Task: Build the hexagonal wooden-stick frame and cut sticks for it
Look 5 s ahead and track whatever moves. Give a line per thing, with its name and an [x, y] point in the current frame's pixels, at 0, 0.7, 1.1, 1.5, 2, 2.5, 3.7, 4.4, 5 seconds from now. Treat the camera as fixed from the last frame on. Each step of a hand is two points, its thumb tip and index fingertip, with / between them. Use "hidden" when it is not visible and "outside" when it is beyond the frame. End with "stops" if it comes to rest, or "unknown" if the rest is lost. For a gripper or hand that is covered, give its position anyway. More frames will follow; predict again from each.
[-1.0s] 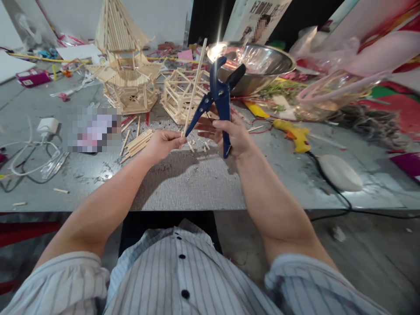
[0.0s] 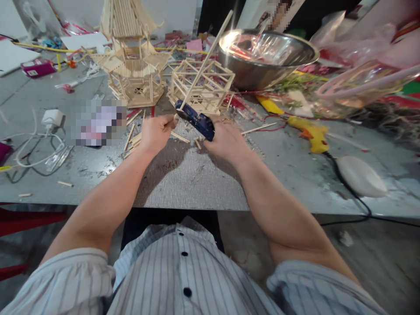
long wooden stick: [204, 65] [211, 75] [212, 74] [219, 72] [212, 76] [209, 81] [213, 76] [222, 69] [211, 77]
right hand: [202, 141]/[204, 117] [201, 143]/[200, 123] [201, 143]/[200, 124] [200, 142]/[201, 128] [199, 143]/[199, 133] [198, 143]/[202, 137] [200, 142]/[200, 136] [200, 142]/[200, 123] [202, 143]/[199, 134]

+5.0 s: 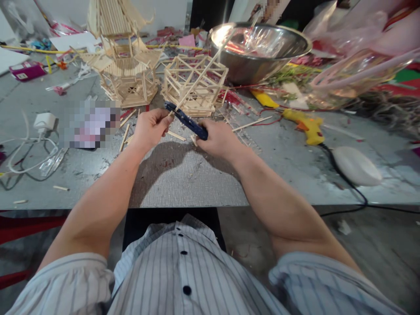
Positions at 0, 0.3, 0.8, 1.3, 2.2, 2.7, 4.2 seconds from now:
blue-handled cutter: [188, 121] [187, 122] [191, 121] [191, 122] [189, 134] hidden [205, 117]
long wooden stick: [202, 73] [200, 82] [212, 65] [213, 63] [201, 99] [202, 76] [215, 97]
left hand: [173, 117]/[168, 126] [171, 119]/[165, 130] [177, 117]/[169, 129] [174, 118]/[170, 126] [171, 128]/[169, 135] [173, 115]/[171, 124] [184, 128]/[180, 139]
right hand: [197, 140]/[195, 132] [194, 141]/[195, 142] [200, 143]/[191, 122] [199, 141]/[195, 126] [197, 150]/[197, 152] unknown

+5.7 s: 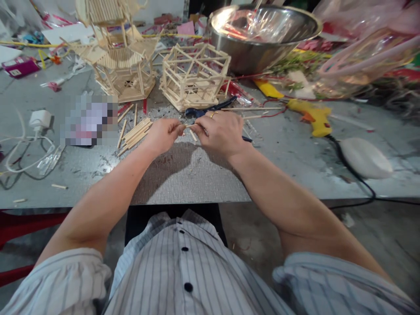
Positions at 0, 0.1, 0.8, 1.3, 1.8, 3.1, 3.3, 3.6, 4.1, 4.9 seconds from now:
long wooden stick: [194, 125] [195, 125] [215, 125] [191, 126] [192, 123] [199, 141] [199, 141] [199, 142] [199, 138] [195, 134]
short wooden stick pieces: hidden hidden [186, 133] [183, 129] [178, 131] [181, 120] [181, 120] [180, 121] [180, 120] hidden
left hand: [184, 127]/[179, 138] [183, 127]/[179, 138] [186, 136]/[178, 145] [190, 132]/[180, 140] [188, 129]/[182, 132] [189, 118]/[182, 126] [191, 119]/[183, 125] [190, 120]/[183, 124] [187, 119]/[181, 124] [183, 138]/[181, 144]
right hand: [188, 126]/[195, 128] [188, 125]/[196, 129] [189, 134]/[193, 136] [189, 126]/[192, 132] [189, 120]/[191, 126] [183, 124]/[184, 124] [181, 125]/[188, 127] [181, 127]/[186, 129] [179, 134]/[184, 138] [188, 134]/[188, 132]

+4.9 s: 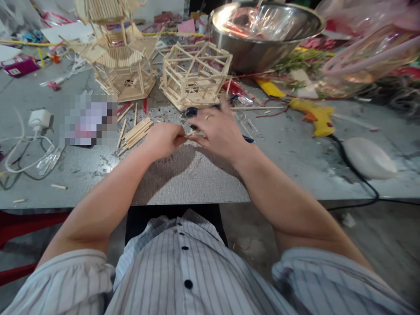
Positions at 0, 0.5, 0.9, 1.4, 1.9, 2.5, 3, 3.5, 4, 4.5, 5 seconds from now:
long wooden stick: [196, 134] [207, 94] [192, 102] [193, 107] [190, 109] [191, 111] [187, 115] [194, 112] [193, 112] [208, 103] [198, 90]
left hand: [184, 138]/[182, 143] [193, 130]/[189, 134] [186, 140]/[182, 142] [186, 140]/[182, 144] [189, 141]/[175, 147] [185, 142]/[174, 147] [188, 143]/[174, 146] [190, 141]/[179, 147] [188, 142]/[173, 147] [191, 131]/[189, 140] [184, 121]/[183, 131]
right hand: [189, 134]/[189, 131] [184, 126]/[187, 130] [180, 135]/[184, 139] [183, 137]/[183, 139] [184, 139]/[182, 141] [182, 138]/[182, 137] [181, 138]/[183, 142] [182, 138]/[185, 141] [180, 138]/[185, 141] [183, 122]/[191, 127] [197, 110]/[201, 114]

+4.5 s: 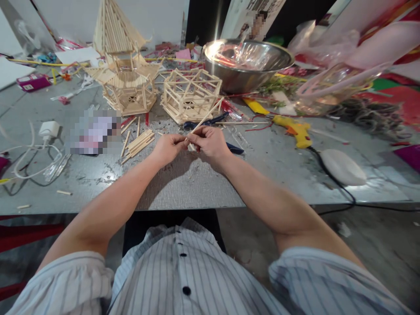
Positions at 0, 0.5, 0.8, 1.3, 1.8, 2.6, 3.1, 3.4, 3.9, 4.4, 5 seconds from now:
blue-handled cutter: [207, 123] [199, 132] [203, 130] [211, 112] [246, 82] [201, 116] [211, 113] [235, 99] [207, 120] [201, 128] [197, 132]
long wooden stick: [204, 119] [195, 108] [181, 101] [167, 91] [174, 87] [179, 94] [173, 91] [181, 90] [189, 93] [201, 105] [205, 112]
left hand: [190, 142]/[188, 149] [184, 134]/[183, 142] [176, 128]/[176, 132] [170, 119]/[171, 125] [175, 120]/[177, 124] [180, 124]/[179, 133] [176, 122]/[178, 131] [180, 121]/[179, 130] [181, 125]/[176, 134] [186, 138]/[177, 145] [184, 140]/[177, 144]
right hand: [183, 134]/[189, 139] [195, 124]/[199, 128] [206, 144]/[216, 142] [212, 122]/[223, 126] [234, 116]/[242, 114] [203, 138]/[198, 117] [202, 134]/[193, 126] [212, 125]/[206, 117] [210, 137]/[205, 114] [207, 141]/[196, 121] [205, 145]/[192, 126]

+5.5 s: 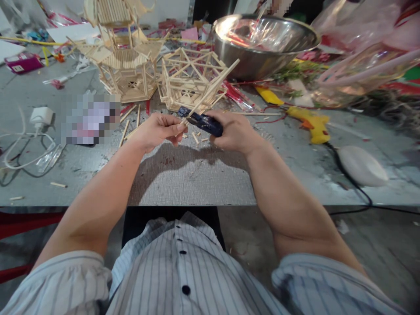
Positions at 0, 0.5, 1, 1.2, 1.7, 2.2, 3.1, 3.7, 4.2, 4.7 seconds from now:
long wooden stick: [210, 93] [212, 94] [207, 91] [206, 90] [203, 90] [207, 92] [203, 92] stops
right hand: [211, 138]/[196, 117] [208, 138]/[198, 118] [206, 138]/[201, 125] [205, 138]/[203, 127] [203, 136]/[202, 127] [204, 137]/[198, 121] [200, 137]/[200, 129] [201, 136]/[200, 125] [202, 137]/[200, 126] [201, 136]/[200, 131]

